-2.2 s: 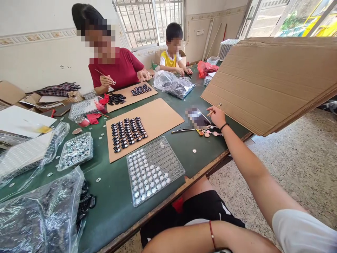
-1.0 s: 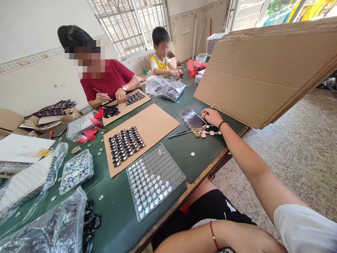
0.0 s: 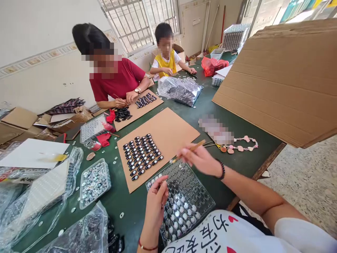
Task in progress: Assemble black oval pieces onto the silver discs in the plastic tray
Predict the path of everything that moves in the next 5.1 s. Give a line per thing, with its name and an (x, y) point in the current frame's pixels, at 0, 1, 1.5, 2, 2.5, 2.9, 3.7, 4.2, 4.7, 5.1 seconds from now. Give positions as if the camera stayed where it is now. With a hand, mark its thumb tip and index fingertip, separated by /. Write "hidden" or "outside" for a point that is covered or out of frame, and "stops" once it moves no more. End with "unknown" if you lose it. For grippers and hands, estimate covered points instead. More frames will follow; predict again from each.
thin wooden applicator stick: (189, 150) (182, 169) (185, 168) (181, 173) (184, 172) (185, 176) (178, 174) (183, 174) (181, 178) (179, 184)
black oval piece: hidden hidden hidden hidden hidden hidden (149, 178) (163, 189) (172, 185) (172, 185)
left hand: (165, 180)/(166, 176) (172, 183)/(169, 176) (172, 183)/(170, 177) (169, 183)/(174, 180) (155, 186)/(158, 187) (104, 187)/(107, 189) (149, 177)/(151, 176) (170, 184)/(169, 181) (173, 188)/(173, 178) (171, 187)/(173, 185)
right hand: (184, 148)/(181, 157) (177, 167)/(176, 174) (181, 162)/(179, 172) (179, 176)/(173, 173) (181, 175)/(175, 174) (180, 179)/(174, 179) (177, 177)/(172, 176) (179, 177)/(175, 180) (176, 182)/(175, 183) (175, 189)/(174, 189)

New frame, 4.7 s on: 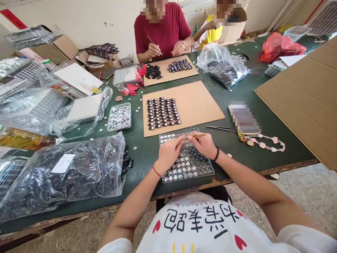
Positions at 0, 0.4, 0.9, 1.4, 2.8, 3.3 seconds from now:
thin wooden applicator stick: (195, 137) (191, 140) (195, 136) (193, 136) (195, 142) (188, 144)
black oval piece: (183, 141) (182, 141) (177, 141) (172, 139) (180, 143) (177, 141)
left hand: (183, 142)/(185, 136) (182, 141)/(182, 142) (182, 139)/(181, 144) (179, 136)/(178, 140) (186, 146)/(185, 140) (181, 139)/(184, 139)
right hand: (190, 137)/(187, 140) (187, 141)/(185, 142) (187, 136)/(192, 140) (188, 136)/(188, 138) (189, 142)/(188, 144) (184, 146)/(183, 147)

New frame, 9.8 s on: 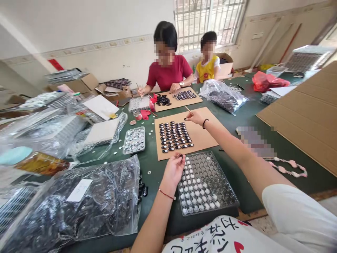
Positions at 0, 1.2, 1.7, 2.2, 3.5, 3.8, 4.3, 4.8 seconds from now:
thin wooden applicator stick: (189, 110) (211, 144) (198, 163) (209, 153) (202, 159) (203, 158) (212, 154) (214, 152)
black oval piece: (178, 155) (187, 157) (190, 157) hidden (190, 161) (191, 160) (184, 158) (190, 160)
left hand: (182, 158)/(178, 152) (185, 153)/(184, 152) (192, 153)/(187, 153) unknown
right hand: (186, 119)/(187, 118) (205, 144)/(205, 150) (197, 172)/(199, 171) (205, 154)/(205, 158) (202, 161)/(200, 160) (202, 161)/(200, 159) (209, 154)/(206, 156) (212, 153)/(207, 154)

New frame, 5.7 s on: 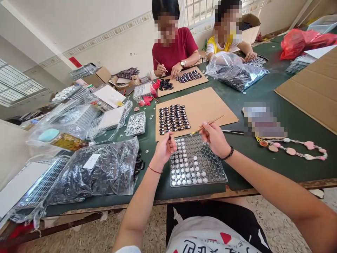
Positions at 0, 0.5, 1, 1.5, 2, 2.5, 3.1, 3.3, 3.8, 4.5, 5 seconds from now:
thin wooden applicator stick: (207, 125) (202, 144) (198, 144) (198, 147) (202, 143) (199, 151) (197, 146) (200, 141) (203, 138) (192, 141) (195, 136)
black oval piece: (170, 137) (185, 147) (183, 146) (184, 146) (184, 147) (184, 148) (186, 145) (186, 146) (191, 149) (184, 147) (185, 143)
silver disc: hidden hidden hidden hidden hidden hidden hidden (199, 159) (196, 156) (189, 148) (185, 144)
left hand: (170, 134)/(174, 134) (191, 151)/(190, 146) (190, 150)/(190, 143) (191, 149)/(192, 145) (192, 150)/(192, 145) (192, 150)/(191, 145) (190, 148)/(189, 142) (191, 148)/(190, 143) (194, 149)/(197, 152) (191, 148)/(190, 149) (186, 145)/(185, 136)
right hand: (203, 123)/(201, 128) (194, 145)/(191, 146) (193, 145)/(190, 147) (192, 148)/(191, 151) (194, 145)/(193, 149) (191, 152)/(191, 154) (191, 136)/(189, 142) (196, 129)/(192, 135) (204, 127)/(197, 134) (188, 146)/(190, 146) (191, 140)/(190, 141)

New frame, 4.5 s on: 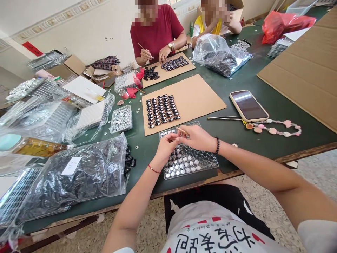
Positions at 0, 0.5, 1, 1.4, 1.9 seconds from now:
thin wooden applicator stick: (182, 131) (185, 127) (181, 131) (186, 106) (170, 85)
black oval piece: (174, 139) (175, 135) (174, 135) (181, 116) (170, 96)
silver disc: (180, 140) (176, 136) (173, 135) (181, 117) (171, 96)
left hand: (182, 139)/(181, 140) (177, 137)/(175, 128) (183, 142)/(175, 123) (180, 139)/(182, 135) (181, 145)/(183, 143)
right hand: (179, 137)/(181, 137) (181, 131)/(180, 132) (180, 137)/(179, 140) (180, 116)/(181, 117) (170, 95)/(171, 95)

